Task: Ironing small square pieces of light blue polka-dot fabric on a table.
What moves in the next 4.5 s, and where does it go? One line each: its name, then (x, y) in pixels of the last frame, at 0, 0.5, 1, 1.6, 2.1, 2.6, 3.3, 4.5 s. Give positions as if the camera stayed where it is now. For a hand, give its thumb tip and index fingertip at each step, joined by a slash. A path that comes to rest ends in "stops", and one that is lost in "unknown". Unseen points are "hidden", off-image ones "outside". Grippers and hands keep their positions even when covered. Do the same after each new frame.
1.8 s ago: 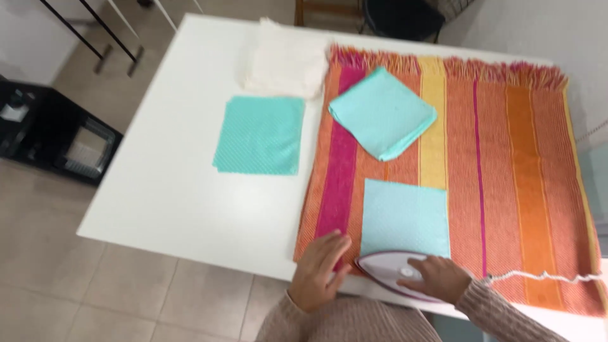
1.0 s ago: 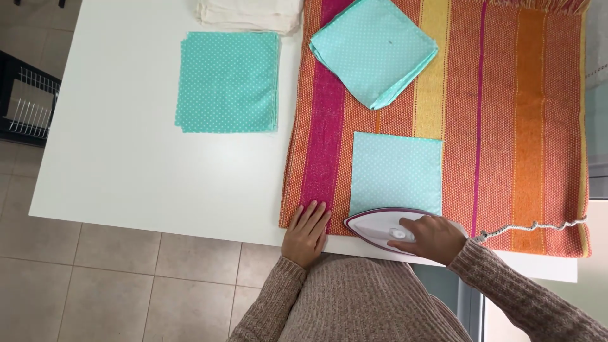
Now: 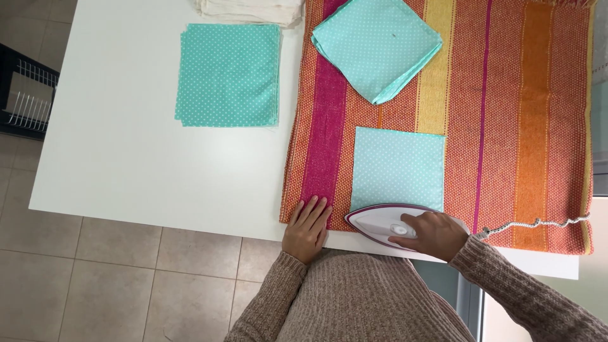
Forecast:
white and magenta iron: (405, 229) (404, 229) (408, 229) (446, 241) (470, 238) (494, 213) stops
light blue polka-dot fabric square: (399, 172) (399, 172) (399, 172) (399, 172) (399, 172) (407, 197) (401, 145) (382, 44)
left hand: (325, 220)/(333, 207) (326, 221)/(333, 207) (344, 236)/(350, 219) (362, 239)/(367, 222) (360, 223)/(356, 206) (372, 168)/(360, 156) (372, 112)/(373, 102) (271, 76)/(268, 69)
right hand: (394, 237)/(404, 221) (394, 237)/(404, 222) (399, 235)/(410, 219) (452, 248)/(463, 234) (489, 239)/(501, 235) (473, 198)/(494, 185) (445, 119)/(453, 103) (381, 148)/(388, 133)

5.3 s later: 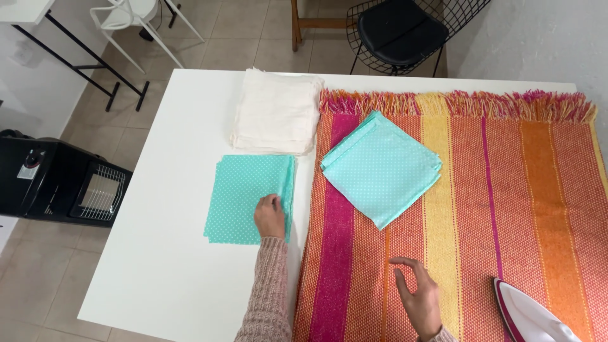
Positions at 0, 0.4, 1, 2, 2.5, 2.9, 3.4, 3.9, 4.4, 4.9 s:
white and magenta iron: (537, 319) (537, 319) (537, 319) (521, 332) (469, 285) (456, 284) (423, 300) (400, 307) (448, 306) (502, 341)
light blue polka-dot fabric square: (251, 199) (335, 251) (404, 328) (439, 305) stops
left hand: (279, 200)/(278, 196) (349, 286)/(352, 288) (422, 252)/(424, 249) (397, 272)/(386, 257) (404, 269)/(395, 249) (408, 267)/(401, 261) (362, 248)/(359, 236) (350, 249)/(352, 243) stops
right hand: (395, 274)/(396, 260) (349, 291)/(347, 270) (454, 341)/(460, 338) outside/(543, 341) (475, 280)/(488, 283) (460, 279)/(477, 279) (418, 292)/(434, 291) (397, 302)/(411, 300) (453, 299)/(462, 297) (498, 339)/(517, 341)

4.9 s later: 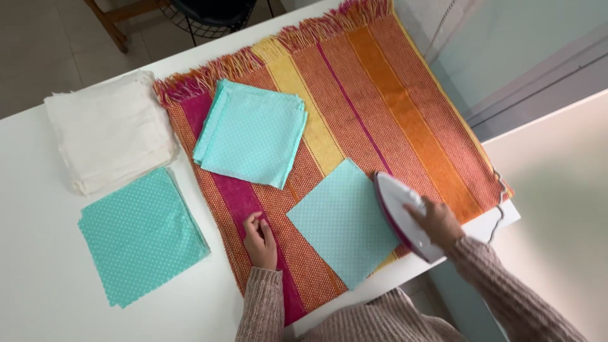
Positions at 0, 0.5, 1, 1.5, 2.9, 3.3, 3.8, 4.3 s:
white and magenta iron: (409, 216) (388, 212) (361, 195) (380, 244) (460, 169) stops
light blue polka-dot fabric square: (348, 222) (348, 222) (348, 222) (348, 222) (388, 241) (374, 243) (359, 224) (358, 218)
left hand: (264, 221)/(261, 214) (264, 221)/(262, 214) (261, 219)/(259, 212) (263, 220)/(262, 214) (339, 247)/(335, 235) (318, 213)/(317, 208) (322, 194)/(319, 187) (362, 168)/(363, 166)
right hand: (403, 217)/(414, 210) (382, 205)/(395, 197) (351, 192)/(363, 185) (376, 246)/(385, 234) (421, 195)/(416, 189) (385, 184)/(383, 177) (372, 170)/(371, 164) (375, 165)/(371, 162)

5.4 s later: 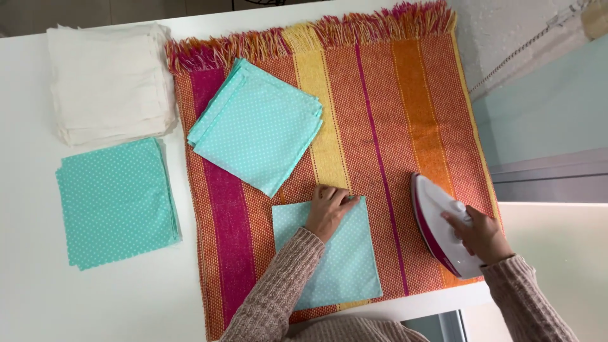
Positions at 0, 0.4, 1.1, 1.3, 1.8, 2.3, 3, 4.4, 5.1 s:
white and magenta iron: (448, 225) (416, 216) (401, 197) (398, 194) (388, 189) (370, 187) (341, 189) (319, 199) (318, 195)
light blue polka-dot fabric square: (330, 253) (328, 253) (323, 251) (323, 252) (323, 251) (320, 252) (300, 274) stops
left hand: (345, 202)/(358, 195) (346, 196)/(356, 195) (336, 198)/(337, 200) (331, 197)/(333, 198) (323, 200)/(327, 199) (296, 204)/(302, 200) (274, 210)/(280, 204) (239, 220)/(237, 203) (233, 224)/(230, 209)
right hand: (447, 222)/(456, 226) (412, 219)/(422, 203) (401, 205)/(407, 188) (397, 202)/(403, 184) (389, 198)/(396, 182) (370, 199)/(377, 182) (338, 200)/(349, 184) (308, 205)/(313, 187) (304, 200)/(310, 175)

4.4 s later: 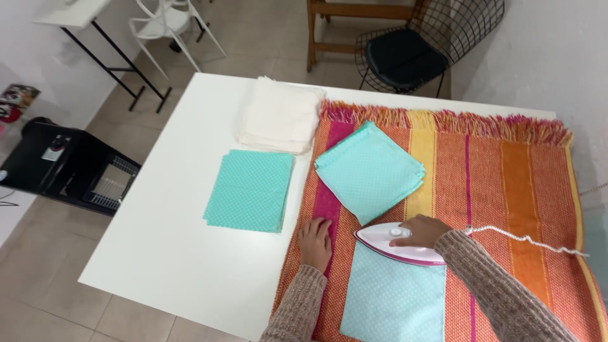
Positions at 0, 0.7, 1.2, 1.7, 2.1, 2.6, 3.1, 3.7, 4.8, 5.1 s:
white and magenta iron: (404, 243) (402, 242) (400, 240) (400, 241) (398, 237) (393, 233) (392, 232) (400, 243) (463, 263) (468, 267)
left hand: (328, 235)/(332, 221) (325, 235)/(328, 222) (324, 234)/(327, 222) (324, 233)/(326, 222) (323, 234)/(326, 222) (324, 232)/(326, 220) (324, 231)/(326, 218) (323, 233)/(326, 220) (377, 261)/(377, 236) (379, 263)/(381, 240)
right hand: (393, 244)/(399, 235) (389, 241)/(398, 225) (386, 239)/(395, 223) (386, 239)/(396, 223) (386, 238)/(396, 220) (385, 237)/(394, 221) (386, 237)/(396, 226) (387, 240)/(395, 222) (448, 261)/(459, 253) (456, 267)/(467, 257)

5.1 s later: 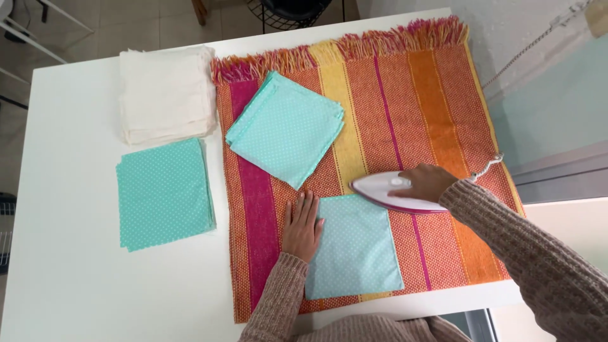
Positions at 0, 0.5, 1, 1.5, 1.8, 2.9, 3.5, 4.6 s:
white and magenta iron: (403, 191) (397, 188) (358, 193) (329, 194) (347, 192) (448, 196) (448, 196) (443, 198)
light blue polka-dot fabric square: (352, 246) (352, 246) (352, 246) (352, 246) (352, 246) (358, 249) (359, 250) (363, 254)
left hand: (323, 219)/(318, 195) (322, 219)/(316, 196) (297, 220)/(287, 199) (278, 221)/(265, 203) (279, 225)/(269, 207) (389, 297)/(390, 289) (392, 290)/(393, 288) (392, 291)/(403, 291)
right hand: (392, 195)/(400, 180) (386, 192)/(395, 176) (345, 199)/(354, 181) (316, 202)/(328, 187) (336, 199)/(347, 186) (408, 291)/(406, 290) (404, 290)/(407, 285) (426, 186)/(439, 174)

